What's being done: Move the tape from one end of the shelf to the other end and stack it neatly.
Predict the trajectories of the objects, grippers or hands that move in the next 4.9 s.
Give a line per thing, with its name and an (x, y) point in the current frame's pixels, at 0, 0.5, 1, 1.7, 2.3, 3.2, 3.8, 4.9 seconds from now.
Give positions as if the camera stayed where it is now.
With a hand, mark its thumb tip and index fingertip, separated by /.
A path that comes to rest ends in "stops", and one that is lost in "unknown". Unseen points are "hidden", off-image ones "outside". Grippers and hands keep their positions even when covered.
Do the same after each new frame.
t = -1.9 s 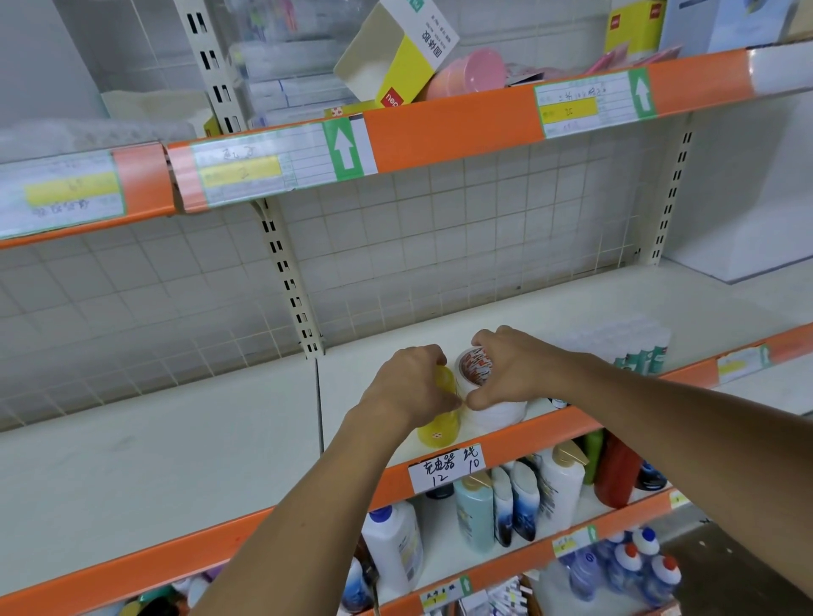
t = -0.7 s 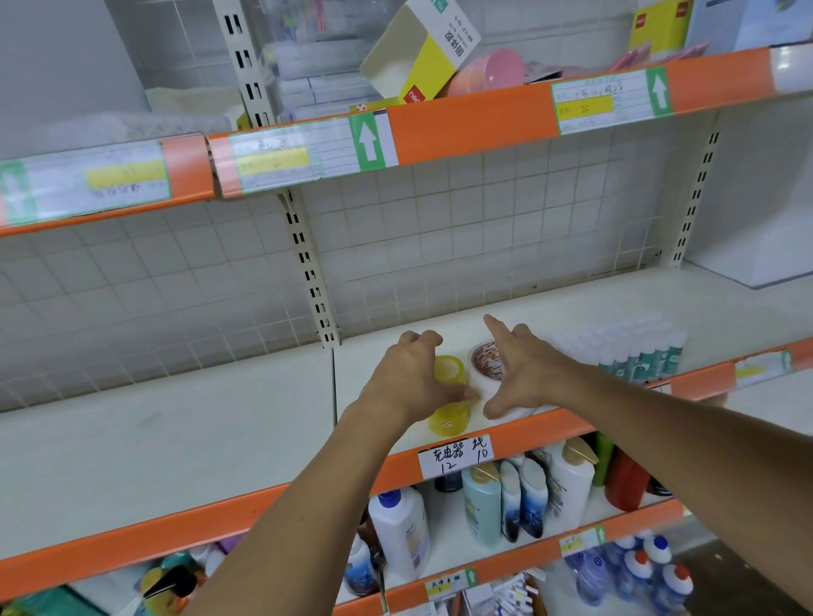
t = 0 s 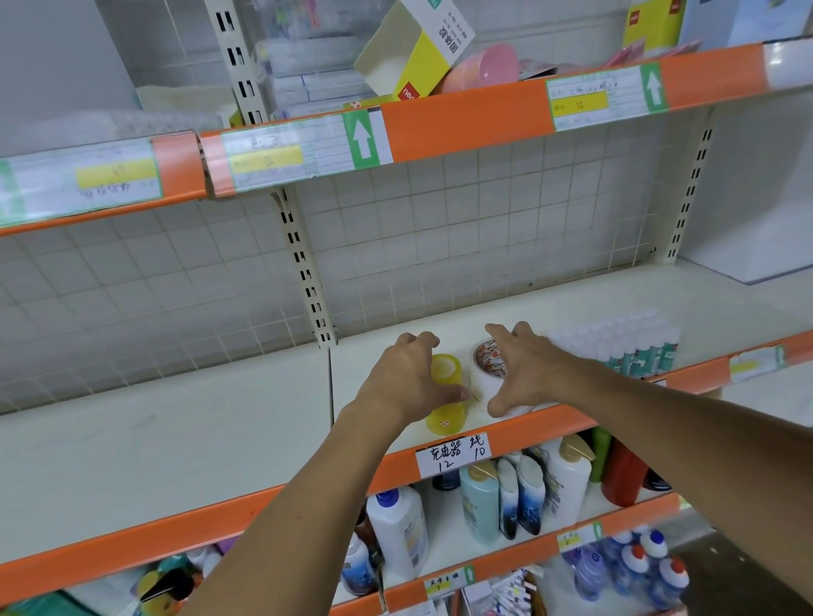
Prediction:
left hand: (468, 391)/(435, 335) (467, 394)/(433, 335) (433, 390)/(391, 340) (188, 452)/(156, 435) outside outside outside outside
right hand: (491, 417)/(488, 324) (472, 397)/(491, 326) (421, 335)/(430, 328) (197, 435)/(226, 399) outside outside outside outside

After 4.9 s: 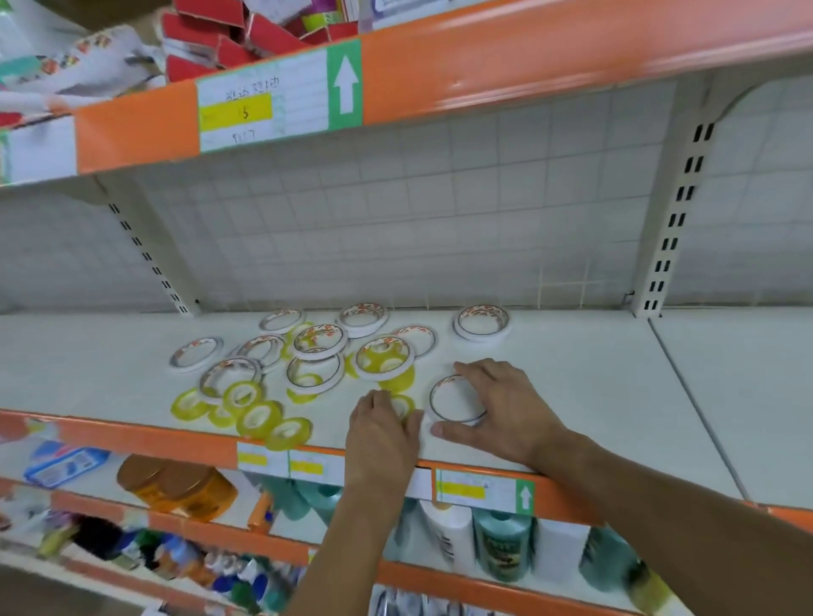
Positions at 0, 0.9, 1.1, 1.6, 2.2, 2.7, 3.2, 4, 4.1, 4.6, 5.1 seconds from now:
small yellow tape roll: (400, 406) (510, 416) (598, 412) outside outside outside outside outside outside hidden outside
white tape roll with printed core: (457, 400) (613, 385) (728, 394) outside outside outside hidden hidden hidden hidden hidden
left hand: (415, 404)/(384, 389) (533, 417)/(504, 381) (636, 423)/(583, 396) outside outside outside outside unknown
right hand: (432, 428)/(454, 363) (582, 415)/(618, 352) (694, 420)/(733, 361) outside outside outside unknown

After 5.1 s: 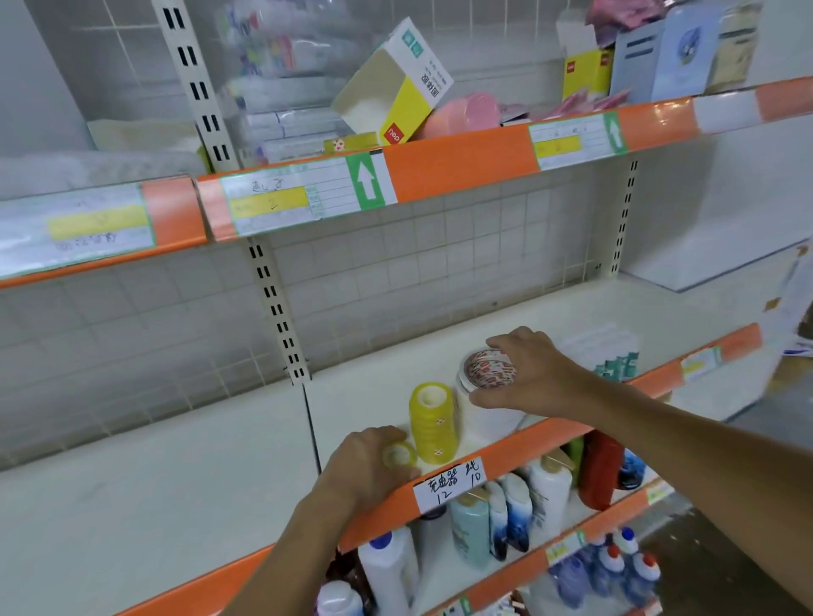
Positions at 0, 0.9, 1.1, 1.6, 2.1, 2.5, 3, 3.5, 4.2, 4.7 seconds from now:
left hand: (418, 468)/(406, 429) (415, 463)/(400, 424) (412, 460)/(396, 424) (391, 463)/(372, 429) (328, 457)/(304, 434) (153, 504)/(130, 485) outside outside outside outside
right hand: (470, 394)/(486, 334) (465, 394)/(482, 341) (464, 395)/(480, 343) (470, 387)/(482, 318) (343, 412)/(356, 368) (167, 526)/(190, 456) outside outside outside outside

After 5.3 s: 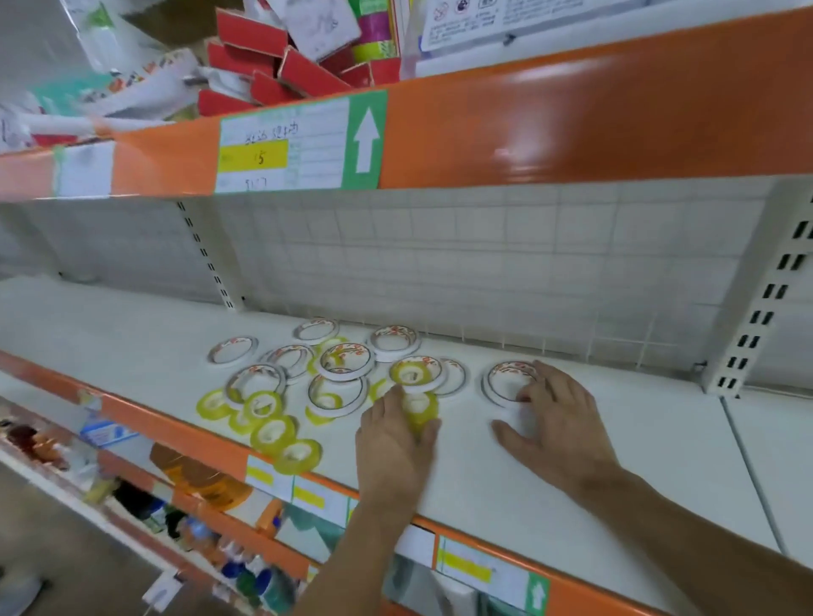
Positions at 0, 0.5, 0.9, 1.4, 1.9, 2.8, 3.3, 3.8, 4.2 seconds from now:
small yellow tape roll: (419, 406) (438, 421) (459, 431) (466, 435) (623, 468) outside outside hidden hidden
white tape roll with printed core: (513, 381) (516, 399) (517, 404) (529, 413) (746, 471) outside hidden hidden hidden
left hand: (436, 414)/(398, 383) (459, 437)/(420, 413) (472, 452)/(452, 399) (490, 455)/(461, 413) (666, 511)/(638, 439) outside unknown
right hand: (498, 429)/(521, 409) (488, 430)/(534, 370) (490, 435)/(539, 371) (501, 446)/(548, 383) (722, 513)/(785, 427) outside unknown

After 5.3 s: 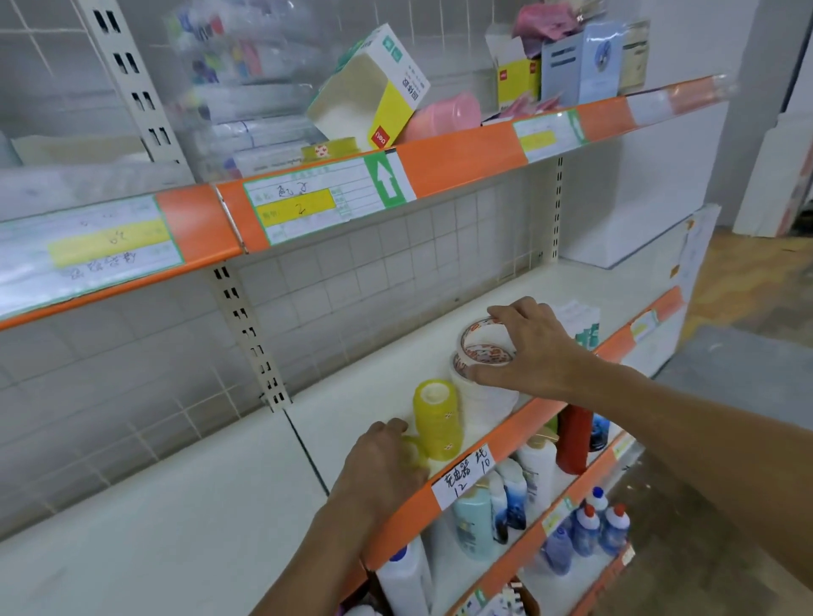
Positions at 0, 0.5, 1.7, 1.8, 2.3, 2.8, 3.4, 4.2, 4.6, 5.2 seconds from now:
white tape roll with printed core: (488, 344) (496, 354) (479, 357) (479, 357) (476, 358) hidden hidden hidden hidden hidden
left hand: (425, 462)/(408, 423) (423, 457)/(406, 417) (435, 453)/(404, 415) (434, 453)/(402, 415) (424, 442)/(391, 417) (347, 443)/(318, 449) outside unknown
right hand: (465, 367)/(489, 304) (481, 377)/(495, 315) (466, 381)/(473, 323) (466, 382)/(473, 325) (464, 383)/(472, 331) (370, 381)/(381, 350) outside/(95, 601) outside unknown

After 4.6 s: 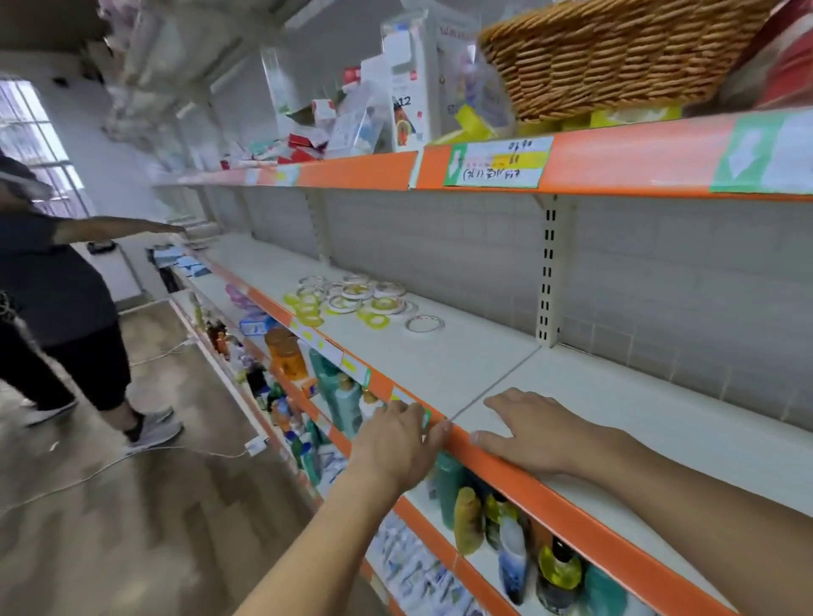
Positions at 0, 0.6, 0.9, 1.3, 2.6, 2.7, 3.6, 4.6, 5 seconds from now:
small yellow tape roll: (377, 321) (377, 321) (377, 321) (377, 321) (385, 336) (386, 336) (553, 407) outside outside
white tape roll with printed core: (424, 324) (424, 324) (424, 324) (424, 324) (425, 350) (433, 351) (633, 454) outside hidden
left hand: (446, 420)/(419, 418) (388, 349)/(374, 351) (382, 338)/(370, 332) (373, 319)/(374, 317) (383, 337)/(382, 319) (385, 338)/(384, 321) (546, 423)/(568, 390) outside unknown
right hand: (468, 432)/(482, 395) (407, 355)/(427, 346) (397, 339)/(420, 316) (381, 323)/(419, 322) (384, 343)/(428, 331) (390, 347)/(432, 335) (565, 441)/(645, 424) outside unknown

